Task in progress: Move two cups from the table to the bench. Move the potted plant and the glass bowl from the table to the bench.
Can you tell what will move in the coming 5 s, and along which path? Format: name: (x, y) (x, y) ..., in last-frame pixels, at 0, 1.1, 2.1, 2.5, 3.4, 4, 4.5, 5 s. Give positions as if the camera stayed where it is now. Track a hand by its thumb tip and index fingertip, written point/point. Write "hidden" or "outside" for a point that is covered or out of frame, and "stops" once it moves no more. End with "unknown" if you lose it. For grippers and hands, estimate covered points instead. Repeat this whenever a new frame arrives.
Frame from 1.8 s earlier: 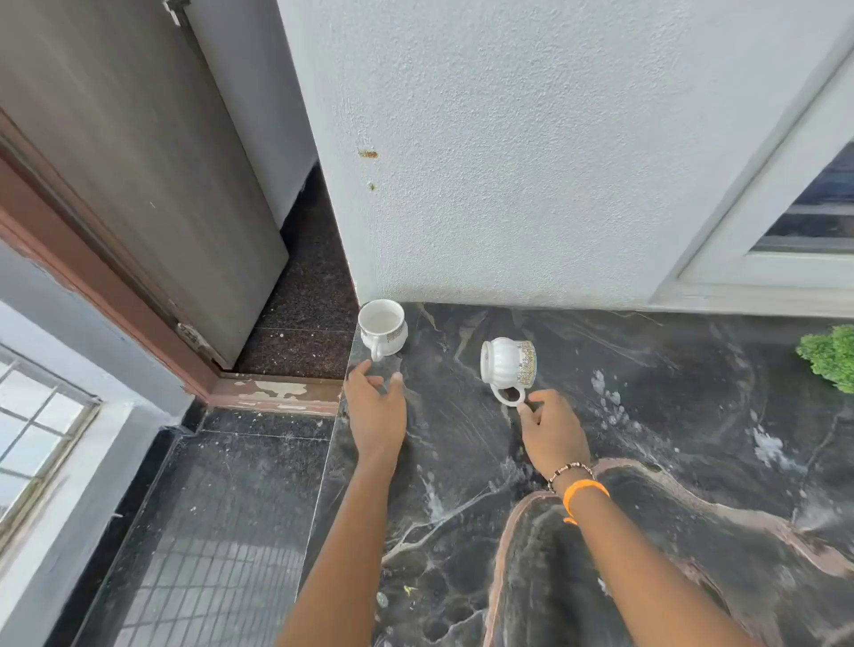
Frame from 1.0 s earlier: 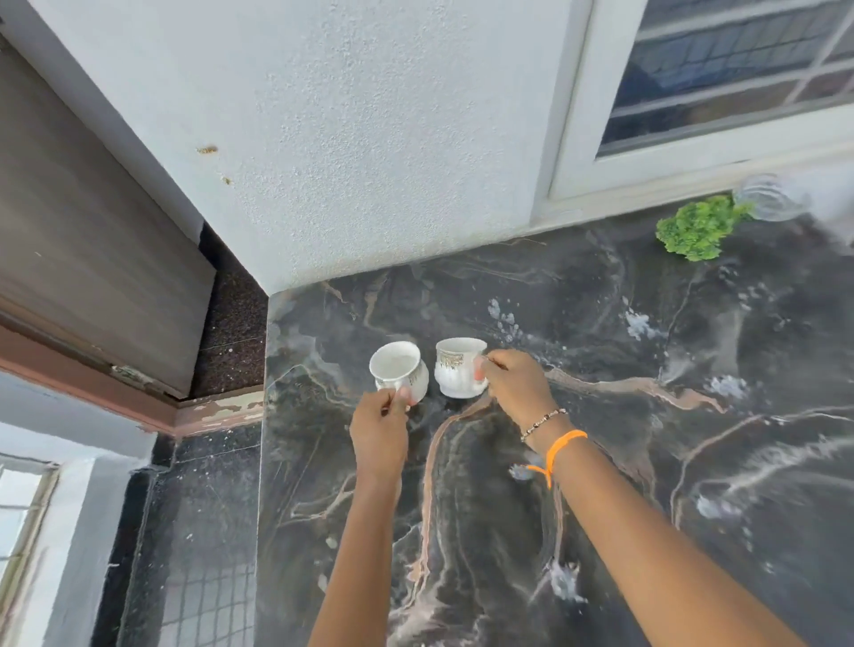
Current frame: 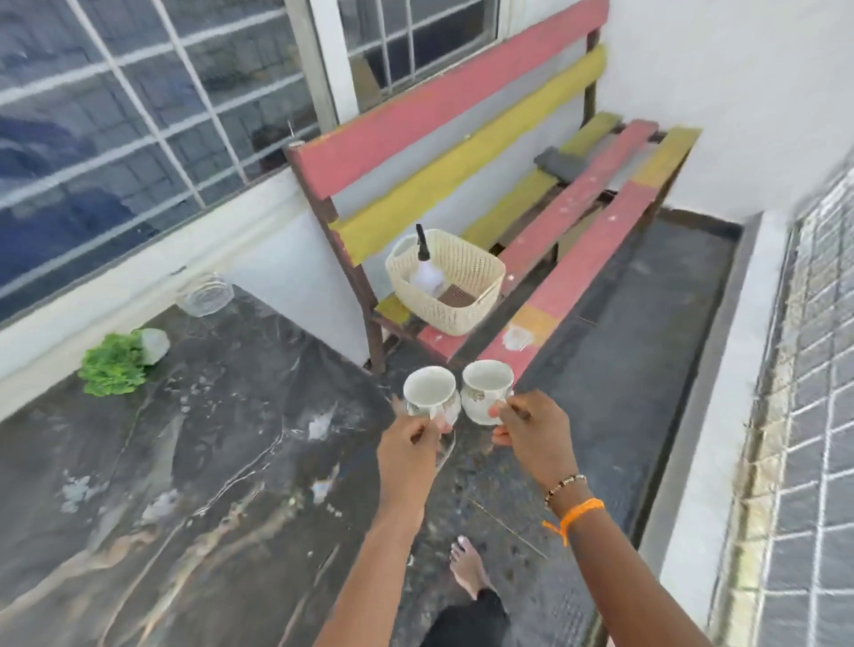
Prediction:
white ceramic cup: (431, 395) (491, 344) stops
white ceramic cup: (487, 390) (516, 333) stops
small green plant in white pot: (121, 360) (121, 360) (121, 360) (121, 360) (121, 360) (113, 353) (157, 346) (294, 315)
clear glass bowl: (204, 295) (204, 295) (204, 295) (204, 295) (204, 295) (220, 311) (240, 318) (360, 309)
left hand: (440, 421)/(444, 442) (499, 359)/(501, 369) (495, 354)/(490, 350) (405, 337)/(397, 332) (165, 344)/(161, 366) (139, 336)/(152, 347) (188, 344)/(173, 361) (325, 324)/(310, 323)
right hand: (500, 404)/(507, 425) (528, 349)/(531, 355) (517, 344)/(514, 350) (415, 320)/(411, 329) (216, 320)/(194, 303) (232, 301)/(231, 295) (251, 305)/(261, 304) (373, 296)/(379, 296)

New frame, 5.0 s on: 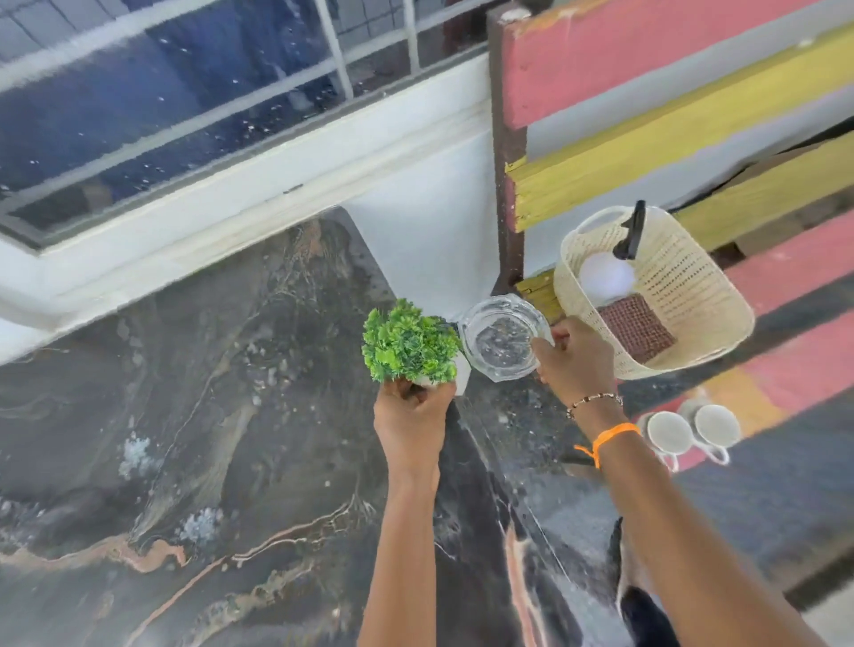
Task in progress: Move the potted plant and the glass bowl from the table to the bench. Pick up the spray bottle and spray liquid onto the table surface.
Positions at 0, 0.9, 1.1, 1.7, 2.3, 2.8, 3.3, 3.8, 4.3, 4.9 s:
small green plant in white pot: (412, 347) (821, 394) (795, 384) (775, 378) (786, 379) (786, 379) (786, 379) (786, 379) (786, 379) hidden
clear glass bowl: (504, 337) (838, 402) (819, 389) (793, 375) (805, 369) (805, 369) (805, 369) (805, 369) (805, 369) hidden
white spray bottle with black trigger: (608, 272) (608, 272) (608, 272) (608, 272) (608, 272) (608, 272) (603, 269) (669, 302) (728, 551) outside
left hand: (451, 379)/(430, 365) (821, 429)/(816, 395) (796, 407)/(782, 389) (773, 393)/(756, 378) (791, 389)/(775, 360) (659, 321)/(669, 307) (615, 307)/(622, 295) (619, 311)/(630, 294) (604, 565)/(611, 545) unknown
right hand: (535, 338)/(543, 337) outside (853, 407)/outside (825, 391)/(827, 386) (836, 372)/(845, 370) (670, 286)/(662, 284) (615, 264)/(613, 250) (688, 257)/(691, 254) (656, 492)/(713, 524) outside

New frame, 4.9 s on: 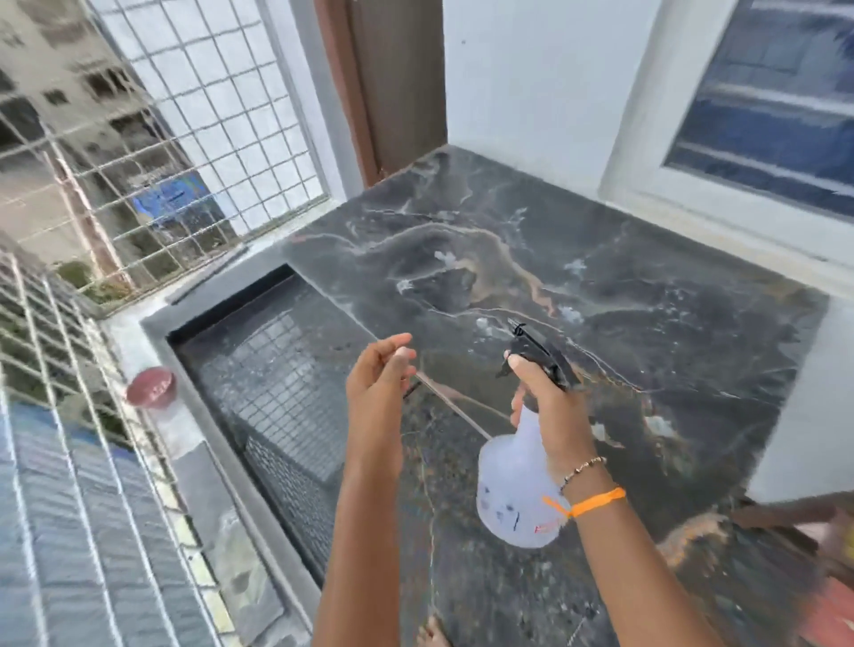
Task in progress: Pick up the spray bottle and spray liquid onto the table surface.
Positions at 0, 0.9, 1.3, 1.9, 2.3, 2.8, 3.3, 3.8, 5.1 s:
white spray bottle with black trigger: (522, 474) (414, 245) (395, 227) (398, 227) (439, 247) (475, 290) (582, 362) (619, 379) (326, 318)
left hand: (408, 352)/(417, 337) (375, 190)/(383, 187) (390, 189)/(392, 182) (402, 207)/(408, 184) (419, 232)/(439, 210) (462, 256)/(486, 235) (550, 326)/(578, 293) (547, 337)/(578, 298) (324, 293)/(316, 258)
right hand: (512, 358)/(505, 383) (400, 172)/(402, 188) (413, 162)/(404, 174) (436, 175)/(425, 174) (486, 192)/(470, 196) (532, 232)/(519, 235) (660, 309)/(648, 307) (701, 318)/(691, 321) (339, 245)/(333, 249)

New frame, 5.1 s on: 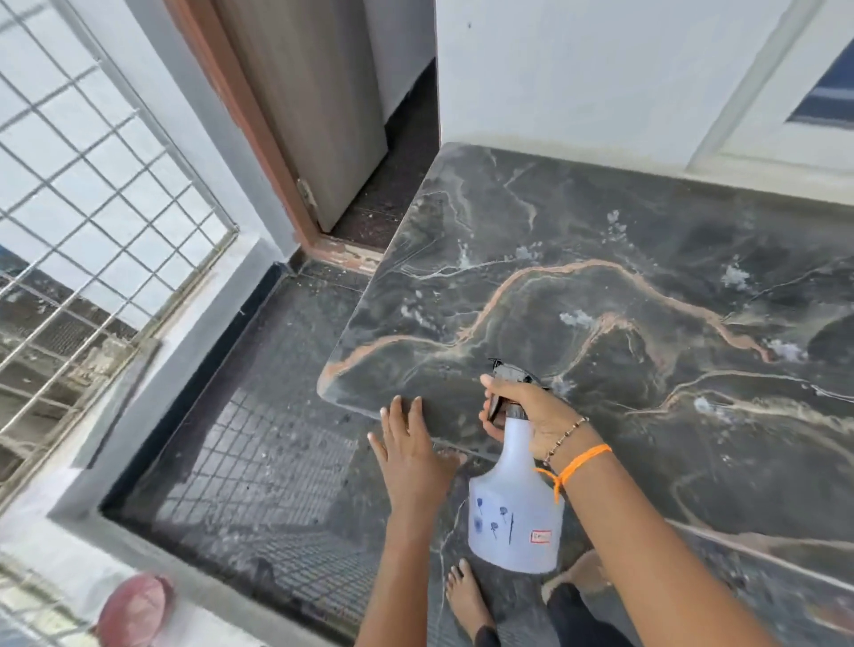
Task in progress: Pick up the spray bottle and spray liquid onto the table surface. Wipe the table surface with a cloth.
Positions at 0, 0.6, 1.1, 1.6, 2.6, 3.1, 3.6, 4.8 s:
white spray bottle with black trigger: (515, 502) (657, 562) outside outside outside outside outside outside
left hand: (459, 446)/(411, 393) (589, 475)/(579, 402) (785, 551)/(799, 466) outside outside outside outside outside
right hand: (478, 378)/(487, 395) (646, 430)/(655, 442) outside outside outside outside outside outside

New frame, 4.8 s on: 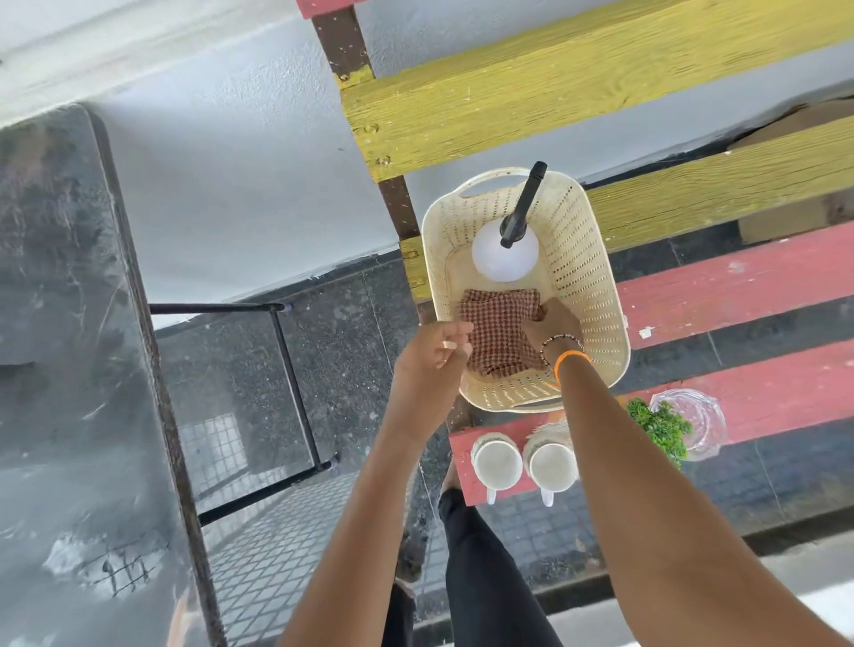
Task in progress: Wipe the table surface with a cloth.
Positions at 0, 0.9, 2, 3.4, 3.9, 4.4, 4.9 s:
red checkered cloth: (502, 330) outside outside outside outside outside outside
left hand: (465, 343)/(474, 321) outside outside outside outside outside outside
right hand: (520, 322)/(533, 322) outside outside outside outside outside outside

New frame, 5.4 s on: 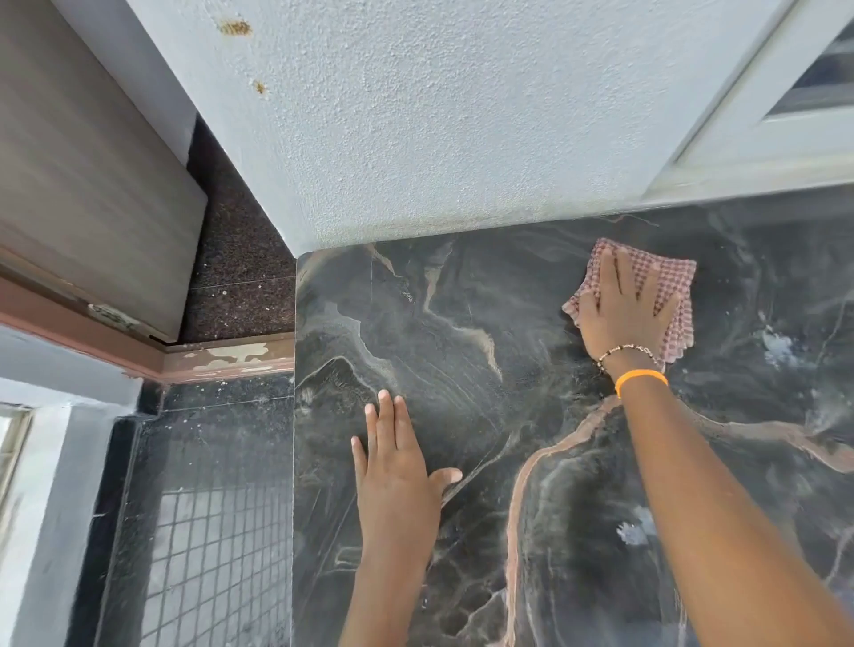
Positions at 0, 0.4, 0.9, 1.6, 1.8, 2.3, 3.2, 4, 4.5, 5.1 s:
red checkered cloth: (634, 297) (442, 382) (697, 404) (550, 447) (694, 422) outside outside (804, 224) outside outside
left hand: (454, 446)/(383, 383) (471, 499)/(383, 430) (519, 563)/(429, 456) (528, 531)/(438, 447) (665, 506)/(577, 416) (773, 475)/(681, 382) (766, 404)/(665, 327) (806, 405)/(715, 319) outside/(715, 318) outside/(761, 404)
right hand: (589, 295)/(606, 254) (400, 410)/(387, 358) (651, 401)/(659, 352) (517, 481)/(487, 426) (661, 458)/(628, 400) outside (823, 339)/(809, 297) (764, 230)/(754, 192) (805, 280)/(810, 236) (816, 370)/(800, 322)

